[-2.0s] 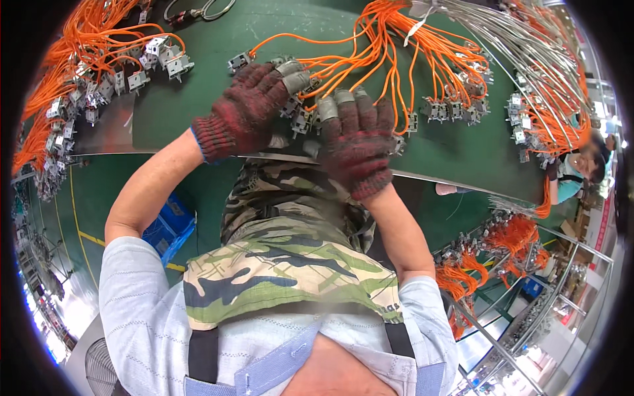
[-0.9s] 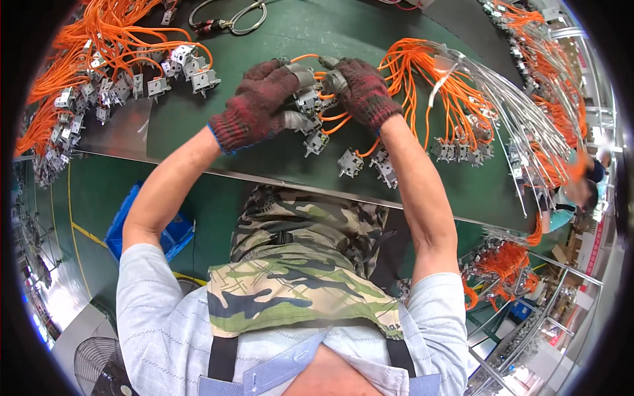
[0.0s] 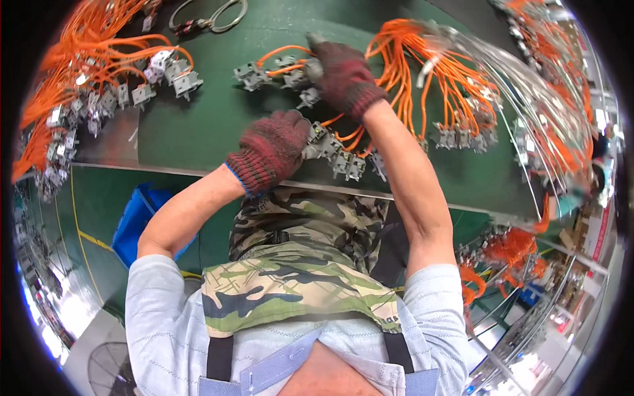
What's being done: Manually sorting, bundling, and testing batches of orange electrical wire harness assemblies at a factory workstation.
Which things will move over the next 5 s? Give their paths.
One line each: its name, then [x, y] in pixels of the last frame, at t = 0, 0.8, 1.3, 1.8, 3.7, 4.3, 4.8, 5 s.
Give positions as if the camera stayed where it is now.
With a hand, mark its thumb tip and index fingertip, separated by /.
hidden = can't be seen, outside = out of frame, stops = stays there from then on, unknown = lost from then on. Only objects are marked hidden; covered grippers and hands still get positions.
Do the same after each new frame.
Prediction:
orange wire harness bundle with metal ends: [406, 74] [401, 73] [391, 75] [402, 72] [408, 72] [391, 78] [396, 83] [400, 86]
left hand: [304, 144]/[297, 129] [424, 26]/outside outside [435, 146]/[453, 122] [406, 162]/[418, 153] [460, 85]/[453, 72] [440, 76]/[438, 77] [453, 71]/[449, 79]
right hand: [303, 63]/[306, 42] [467, 131]/[488, 118] [429, 149]/[445, 129] [466, 135]/[472, 124] [451, 131]/[482, 114] [469, 107]/[483, 85] [459, 106]/[474, 102] [455, 103]/[469, 94]

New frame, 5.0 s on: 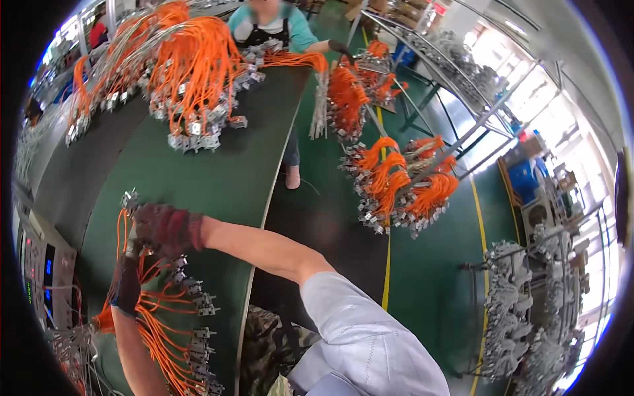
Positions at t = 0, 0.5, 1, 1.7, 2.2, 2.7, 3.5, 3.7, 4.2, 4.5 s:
orange wire harness bundle with metal ends: [149, 317] [147, 309] [159, 298] [138, 314] [140, 320] [137, 323] [147, 326] [138, 311] [137, 326] [137, 326]
left hand: [126, 254]/[137, 247] [132, 238]/[142, 238] [162, 237]/[160, 230] [152, 241]/[139, 221] [134, 238]/[117, 239] [158, 257]/[122, 244] [169, 280]/[150, 257] [159, 323]/[141, 308] outside outside
right hand: [153, 255]/[142, 236] [164, 262]/[154, 245] [178, 260]/[167, 241] [138, 204]/[127, 182] [120, 204]/[112, 197] [128, 212]/[132, 207] [176, 235]/[177, 228] [181, 220]/[185, 216] [133, 353]/[124, 346] [136, 357]/[126, 348]

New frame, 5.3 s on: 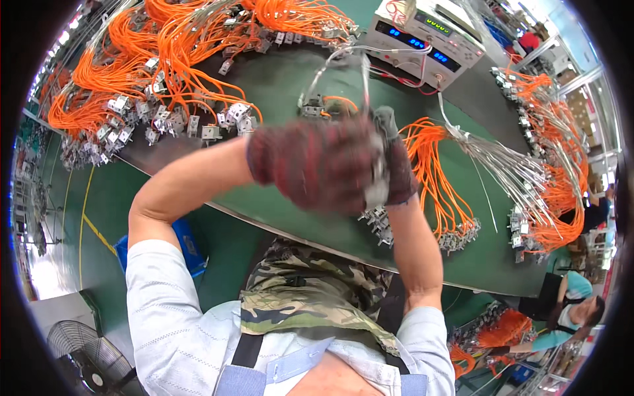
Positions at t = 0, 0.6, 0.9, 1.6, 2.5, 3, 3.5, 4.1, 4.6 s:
grey test cable with probe: [363, 89] [345, 196] [308, 171] [494, 221] [478, 193] [478, 193] [483, 206] [495, 221] [488, 220]
left hand: [340, 179]/[360, 175] [346, 122]/[352, 115] [322, 48]/[319, 35] [423, 198]/[440, 189] [459, 211]/[460, 203] [455, 211]/[460, 203] [465, 223]/[475, 207] [476, 229]/[470, 222] [468, 240]/[461, 227]
right hand: [368, 124]/[350, 118] [363, 279]/[363, 254] [335, 246]/[328, 224] [498, 273]/[506, 258] [487, 207]/[491, 212] [488, 211]/[490, 215] [488, 219]/[489, 224] [491, 242]/[506, 228] [488, 234]/[493, 229]

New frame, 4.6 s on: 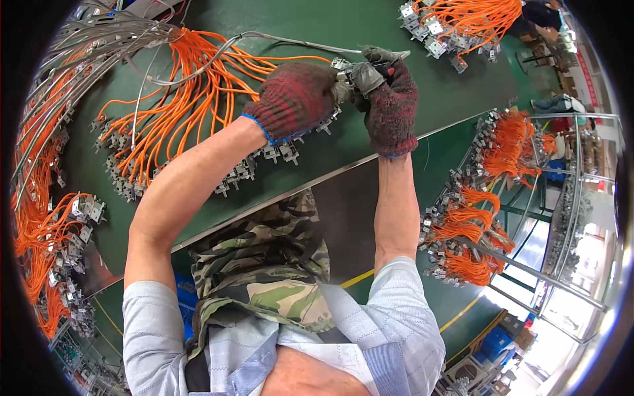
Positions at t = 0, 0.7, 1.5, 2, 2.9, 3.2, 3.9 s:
grey test cable with probe: [347, 51] [348, 47] [348, 47] [349, 49] [358, 64] [357, 63] [359, 69]
left hand: [341, 95]/[326, 86] [300, 76]/[304, 61] [298, 76]/[306, 66] [301, 77]/[308, 64] [300, 71]/[306, 63] [301, 74]/[310, 65] [313, 77]/[309, 59]
right hand: [358, 69]/[367, 55] [374, 62]/[378, 52] [376, 73]/[379, 61] [359, 80]/[365, 68] [363, 95]/[371, 85] [358, 95]/[366, 85] [342, 102]/[353, 91]

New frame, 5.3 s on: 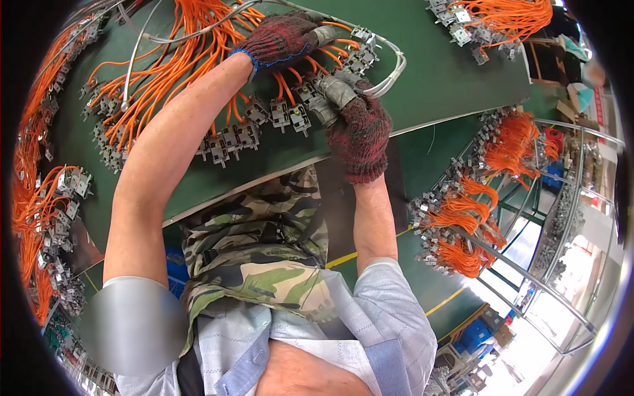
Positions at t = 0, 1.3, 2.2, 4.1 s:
grey test cable with probe: [391, 49] [386, 59] [383, 88] [388, 22]
left hand: [313, 40]/[321, 30] [337, 32]/[336, 25] [263, 30]/[262, 21] [234, 138]/[224, 105]
right hand: [319, 103]/[322, 83] [339, 98]/[357, 83] [302, 120]/[327, 103] [455, 31]/[463, 10]

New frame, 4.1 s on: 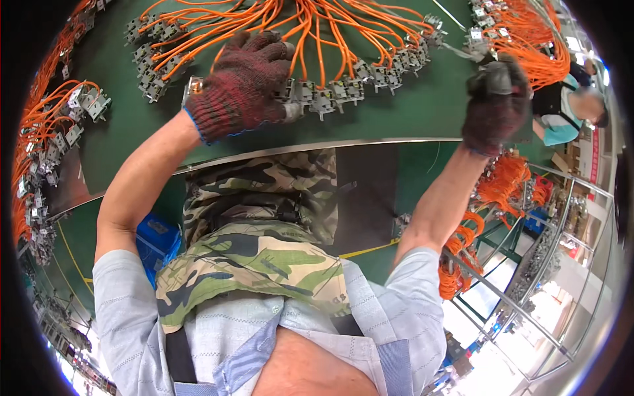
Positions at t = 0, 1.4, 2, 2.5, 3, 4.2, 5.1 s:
grey test cable with probe: [451, 48] [468, 47] [458, 7] [523, 103] [404, 104] [370, 63] [368, 65]
left hand: [289, 101]/[290, 68] [405, 15]/outside outside [305, 12]/[327, 11] [276, 100]/[291, 64] [287, 109]/[297, 71] [290, 109]/[296, 73]
right hand: [498, 69]/[506, 56] [524, 81]/[543, 71] [527, 10]/[529, 8] [539, 88]/[545, 82] [456, 136]/[459, 123] [375, 97]/[389, 90] [367, 89]/[376, 80]

